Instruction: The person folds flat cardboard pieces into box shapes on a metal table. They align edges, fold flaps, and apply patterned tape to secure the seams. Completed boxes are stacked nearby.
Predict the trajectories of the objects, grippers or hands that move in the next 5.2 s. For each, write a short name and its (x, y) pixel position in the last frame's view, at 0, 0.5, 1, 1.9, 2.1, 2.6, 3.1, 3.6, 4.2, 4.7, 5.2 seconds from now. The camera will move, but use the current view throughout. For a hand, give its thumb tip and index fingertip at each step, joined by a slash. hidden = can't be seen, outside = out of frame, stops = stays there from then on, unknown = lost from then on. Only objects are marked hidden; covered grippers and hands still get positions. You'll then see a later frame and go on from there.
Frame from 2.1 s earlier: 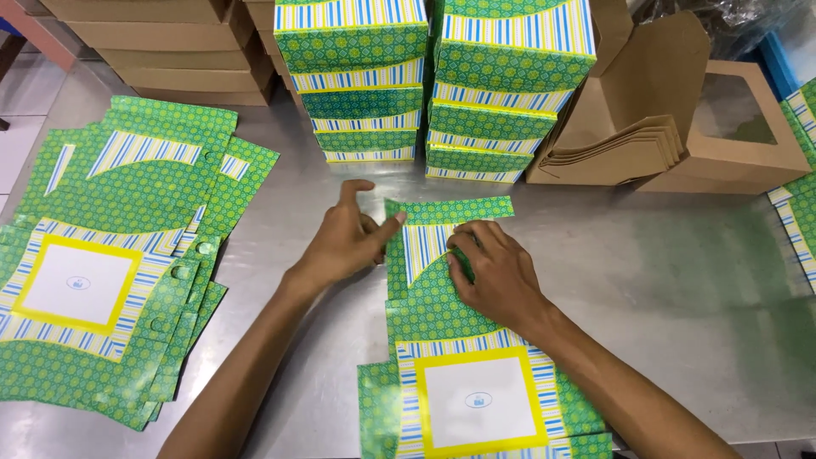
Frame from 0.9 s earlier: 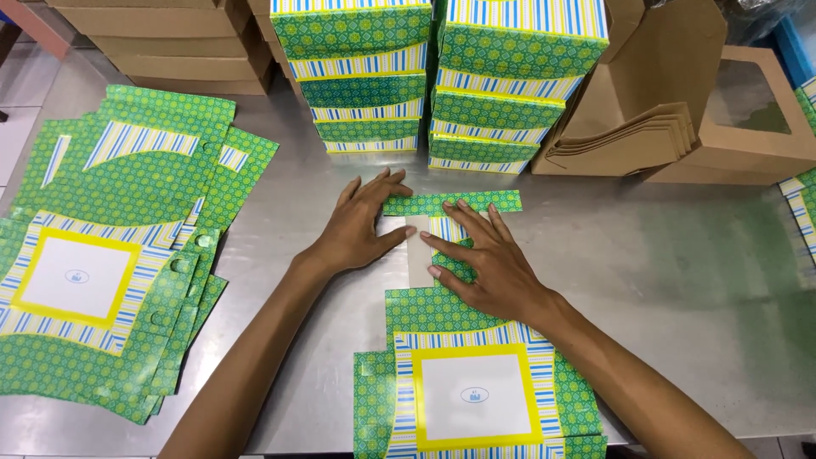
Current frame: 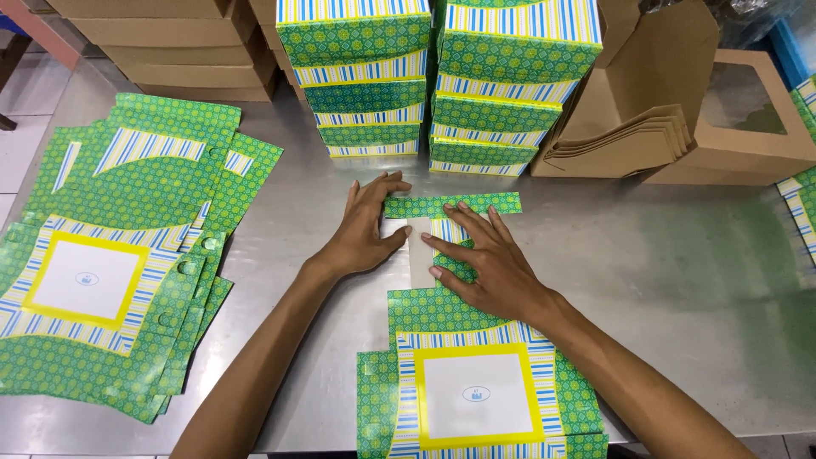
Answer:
green patterned flat cardboard box blank: (464, 331) (465, 332) (465, 332) (464, 331) (465, 331) (466, 334) (465, 328) (482, 341) (497, 339) (467, 301) (439, 324)
left hand: (407, 232)/(411, 187) (409, 234)/(411, 188) (417, 286)/(419, 192) (408, 224)/(409, 186) (408, 220)/(409, 187) (413, 255)/(419, 200) (412, 261)/(423, 204) (412, 246)/(415, 228) (372, 200)/(389, 176) (387, 205)/(392, 212) (382, 223)/(369, 216)
right hand: (433, 270)/(421, 241) (434, 271)/(422, 241) (434, 272)/(424, 244) (433, 272)/(421, 243) (433, 272)/(421, 243) (433, 272)/(422, 243) (434, 270)/(424, 241) (441, 257)/(449, 244) (497, 269)/(464, 254) (526, 211)/(513, 213) (487, 231)/(498, 241)

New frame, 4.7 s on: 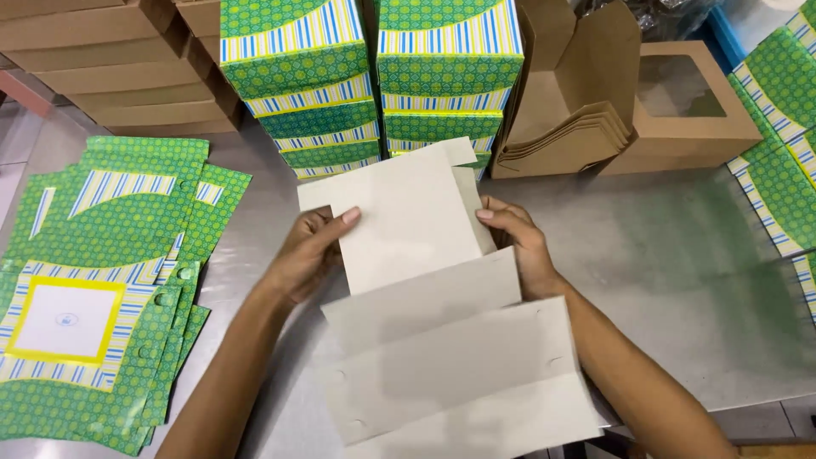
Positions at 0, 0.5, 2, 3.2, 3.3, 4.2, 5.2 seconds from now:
green patterned flat cardboard box blank: (436, 303) (413, 328) (440, 313) (456, 306) stops
left hand: (352, 219)/(359, 225) (350, 237)/(338, 231) (293, 205)/(247, 159) (439, 303)/(442, 267) (437, 302)/(442, 269) (439, 308)/(445, 271) (439, 299)/(444, 272)
right hand: (479, 212)/(469, 215) (450, 235)/(462, 243) (474, 254)/(458, 255) (462, 250)/(455, 242) (466, 248)/(461, 239) (421, 246)/(464, 218) (452, 246)/(478, 205)

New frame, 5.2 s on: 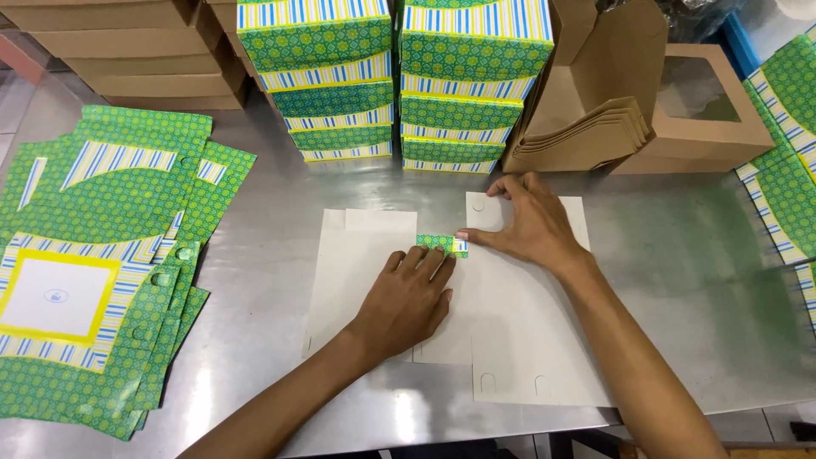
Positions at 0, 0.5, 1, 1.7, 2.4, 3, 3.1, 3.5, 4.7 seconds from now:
left hand: (446, 292)/(453, 265) (454, 303)/(451, 263) (435, 401)/(451, 272) (435, 378)/(458, 294) (433, 376)/(468, 315) (438, 341)/(444, 341) (443, 364)/(463, 327) (424, 274)/(429, 228) (406, 250)/(423, 234)
right hand: (462, 239)/(489, 198) (429, 236)/(459, 199) (456, 242)/(478, 199) (444, 244)/(465, 209) (459, 243)/(463, 210) (460, 247)/(462, 209) (461, 246)/(464, 207) (459, 247)/(449, 238) (429, 332)/(435, 326)

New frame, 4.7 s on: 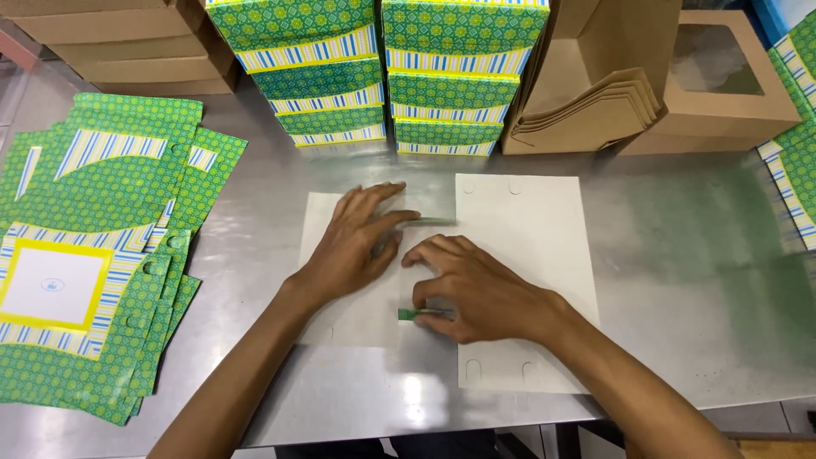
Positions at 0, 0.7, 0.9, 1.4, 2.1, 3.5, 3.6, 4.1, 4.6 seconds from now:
green patterned flat cardboard box blank: (449, 278) (449, 276) (447, 277) (447, 276) (446, 276) (446, 276) (446, 275) (436, 284) (381, 360)
left hand: (397, 236)/(415, 219) (419, 300)/(423, 221) (420, 305)/(426, 222) (414, 298)/(431, 229) (417, 301)/(431, 230) (417, 301)/(430, 229) (416, 301)/(431, 229) (356, 245)/(374, 195) (338, 207)/(410, 216)
right hand: (420, 321)/(426, 314) (452, 310)/(465, 288) (446, 308)/(459, 287) (410, 306)/(433, 289) (451, 311)/(467, 292) (442, 318)/(435, 291) (428, 328)/(428, 294) (417, 325)/(410, 328) (466, 313)/(442, 293)

